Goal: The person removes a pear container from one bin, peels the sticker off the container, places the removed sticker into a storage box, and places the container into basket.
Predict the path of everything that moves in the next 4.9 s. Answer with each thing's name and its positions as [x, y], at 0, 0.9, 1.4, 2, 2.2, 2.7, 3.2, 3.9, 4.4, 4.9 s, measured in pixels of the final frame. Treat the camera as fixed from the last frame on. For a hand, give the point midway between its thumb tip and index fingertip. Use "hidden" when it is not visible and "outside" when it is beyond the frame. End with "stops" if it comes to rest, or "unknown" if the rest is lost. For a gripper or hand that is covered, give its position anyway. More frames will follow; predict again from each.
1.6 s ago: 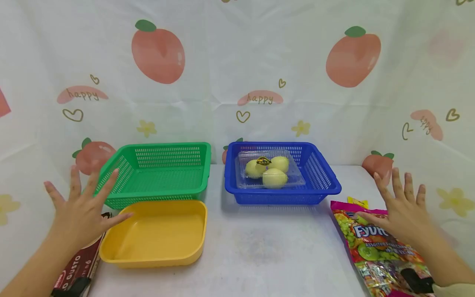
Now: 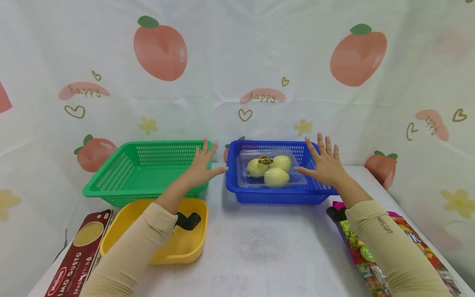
clear plastic container of pears: [271, 169] [271, 169] [271, 169] [269, 167] [268, 167] [267, 166] [268, 166] [271, 161] [274, 159] [280, 157]
black and gold sticker: [265, 160] [265, 160] [265, 160] [265, 160] [264, 159] [263, 158] [264, 157] [267, 152] [272, 148] [277, 145]
left hand: [219, 154] [232, 161] stops
right hand: [301, 153] [287, 144] [288, 157] [288, 162] [288, 161] [289, 160] [290, 157] [295, 152] [300, 148] [308, 147]

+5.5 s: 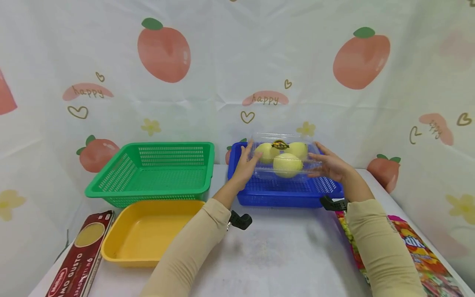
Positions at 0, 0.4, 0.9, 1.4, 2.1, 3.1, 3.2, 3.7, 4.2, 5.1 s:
clear plastic container of pears: [283, 157] [285, 158] [286, 162] [284, 173] [281, 199] [273, 238] [272, 241] [270, 246] [269, 249] [270, 251]
black and gold sticker: [280, 145] [282, 146] [283, 149] [282, 159] [276, 186] [269, 226] [268, 228] [265, 234] stops
left hand: [254, 145] [258, 147] [258, 151] [253, 166] [244, 200] [236, 244] [236, 247] [235, 252] stops
right hand: [313, 148] [315, 150] [321, 152] [325, 166] [318, 197] [311, 236] [309, 239] [304, 243] [302, 246] [304, 234]

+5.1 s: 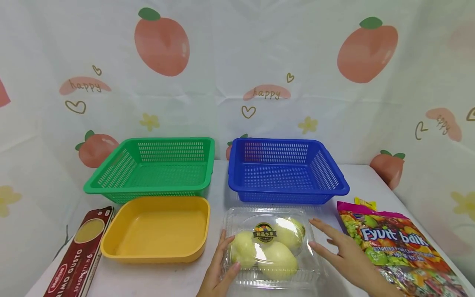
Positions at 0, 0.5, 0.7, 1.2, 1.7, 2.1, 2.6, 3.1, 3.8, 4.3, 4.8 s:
right hand: [305, 232] [273, 222] [265, 221] [255, 226] [259, 230] [260, 230] [261, 230] [263, 229] [266, 227] [269, 226] [271, 225]

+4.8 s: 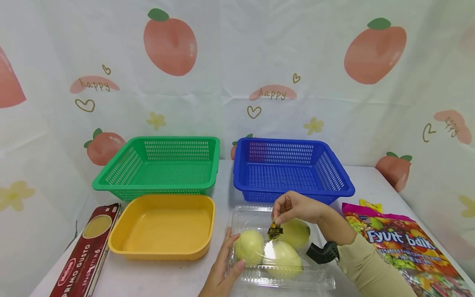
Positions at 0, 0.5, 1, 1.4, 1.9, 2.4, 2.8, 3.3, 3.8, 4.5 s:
black and gold sticker: [275, 231] [277, 230] [286, 210] [275, 207] [247, 200] [216, 203] [189, 205] [168, 217] [169, 220] [161, 219]
right hand: [275, 225] [278, 223] [285, 203] [273, 201] [246, 194] [217, 197] [193, 199] [172, 211] [168, 215] [168, 218]

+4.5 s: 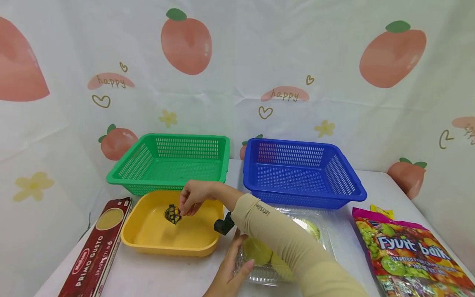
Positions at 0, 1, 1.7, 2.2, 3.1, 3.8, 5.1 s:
black and gold sticker: [173, 214] [178, 214] [184, 217] [190, 237] stops
right hand: [178, 214] [180, 214] [178, 212] [179, 212] [196, 203] [243, 210] [315, 252]

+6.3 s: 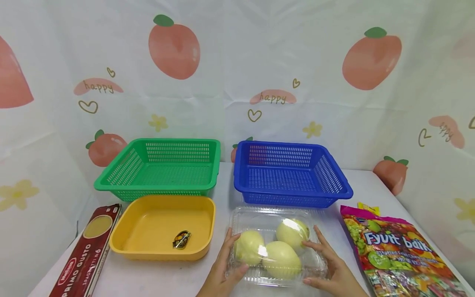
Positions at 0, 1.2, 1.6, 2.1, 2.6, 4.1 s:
clear plastic container of pears: [275, 247] [272, 238] [268, 230] [260, 216] [247, 193] [185, 150]
left hand: [242, 250] [241, 254] [236, 244] [226, 229] [213, 205] [156, 147]
right hand: [301, 261] [300, 251] [296, 244] [287, 231] [272, 207] [205, 144]

